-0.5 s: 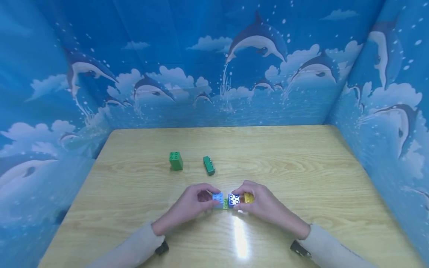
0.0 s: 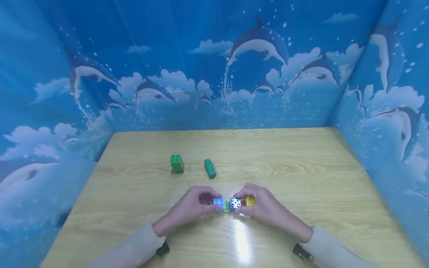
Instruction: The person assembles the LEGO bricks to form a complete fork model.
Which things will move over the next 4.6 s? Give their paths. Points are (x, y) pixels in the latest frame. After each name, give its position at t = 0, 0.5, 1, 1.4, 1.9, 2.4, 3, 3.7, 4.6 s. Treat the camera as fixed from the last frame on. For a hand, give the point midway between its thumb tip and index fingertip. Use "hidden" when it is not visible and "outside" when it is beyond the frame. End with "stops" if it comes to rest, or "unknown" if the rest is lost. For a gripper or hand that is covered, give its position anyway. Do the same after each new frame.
dark green long brick: (210, 168) (210, 168) (210, 168) (210, 168) (210, 166) (210, 168) (215, 168) (212, 168) (219, 172)
left hand: (220, 204) (221, 201) (208, 180) (207, 169) (210, 166) (212, 167) (217, 165) (217, 166) (220, 172)

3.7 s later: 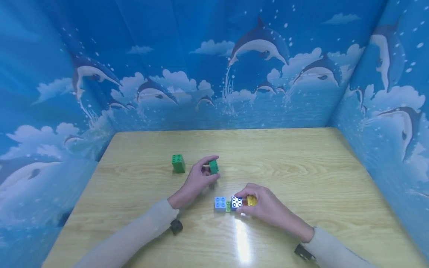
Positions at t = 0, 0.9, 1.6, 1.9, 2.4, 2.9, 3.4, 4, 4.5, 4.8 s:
dark green long brick: (214, 167) (220, 171) (225, 175) (229, 178) stops
left hand: (218, 165) (222, 172) (224, 176) (226, 178) (226, 182) (227, 182) (226, 182) (220, 178) (221, 201) (219, 206)
right hand: (235, 206) (234, 206) (235, 206) (235, 206) (235, 205) (235, 205) (235, 206) (237, 202) (249, 204) (252, 206)

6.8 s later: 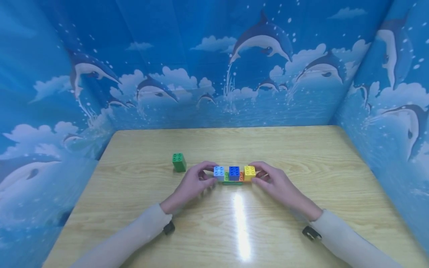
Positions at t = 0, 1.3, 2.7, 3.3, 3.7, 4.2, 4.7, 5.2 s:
left hand: (217, 174) (230, 171) (230, 173) (216, 173) (203, 177) (177, 175) (174, 163) (178, 161)
right hand: (251, 173) (236, 172) stops

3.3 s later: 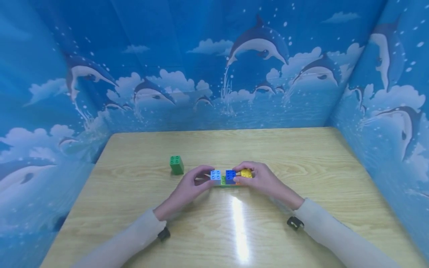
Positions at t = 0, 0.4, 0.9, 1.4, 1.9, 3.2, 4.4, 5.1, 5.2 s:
tall green brick: (177, 165) (177, 165) (177, 165) (177, 165) (177, 164) (185, 176) (223, 198) (234, 200) (234, 200)
left hand: (213, 175) (201, 179) (174, 178) (172, 165) (176, 164) (185, 177) (224, 199) (234, 201) (234, 201)

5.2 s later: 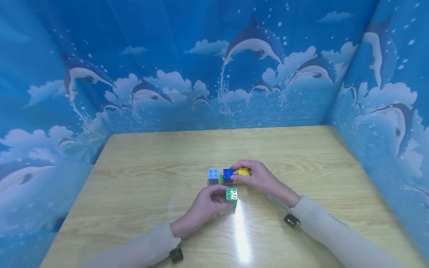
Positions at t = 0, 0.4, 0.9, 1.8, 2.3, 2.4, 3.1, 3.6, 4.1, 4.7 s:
dark green long brick: (227, 184) (227, 184) (227, 184) (229, 185) (230, 182) (230, 181) (232, 185) (232, 191) (231, 194) (234, 197)
assembly of blue and yellow bricks on lime and orange plates: (228, 176) (228, 176) (228, 176) (229, 175) (230, 170) (230, 169) (232, 172) (232, 178) (232, 181) (234, 185)
left hand: (232, 199) (228, 199) (206, 190) (213, 176) (212, 168) (212, 167) (213, 168) (213, 175) (212, 178) (213, 184)
right hand: (231, 174) (231, 175) (233, 169) (243, 173) (246, 168) (246, 168) (251, 168) (252, 175) (252, 178) (254, 183)

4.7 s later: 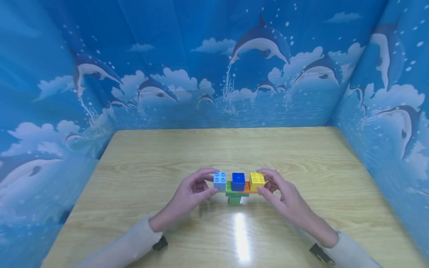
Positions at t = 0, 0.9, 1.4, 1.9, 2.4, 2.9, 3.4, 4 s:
light blue square brick: (220, 181) (218, 182) (217, 183) (217, 183) (217, 183) (216, 175) (218, 169) (220, 168)
dark green long brick: (237, 195) (236, 194) (235, 195) (235, 195) (235, 195) (234, 190) (234, 183) (235, 180)
assembly of blue and yellow bricks on lime and orange plates: (238, 182) (237, 183) (236, 185) (236, 184) (236, 184) (234, 177) (234, 171) (235, 170)
left hand: (217, 181) (216, 183) (215, 185) (215, 185) (215, 185) (216, 177) (218, 171) (220, 171)
right hand: (258, 181) (257, 184) (257, 186) (257, 185) (255, 187) (252, 180) (251, 172) (250, 171)

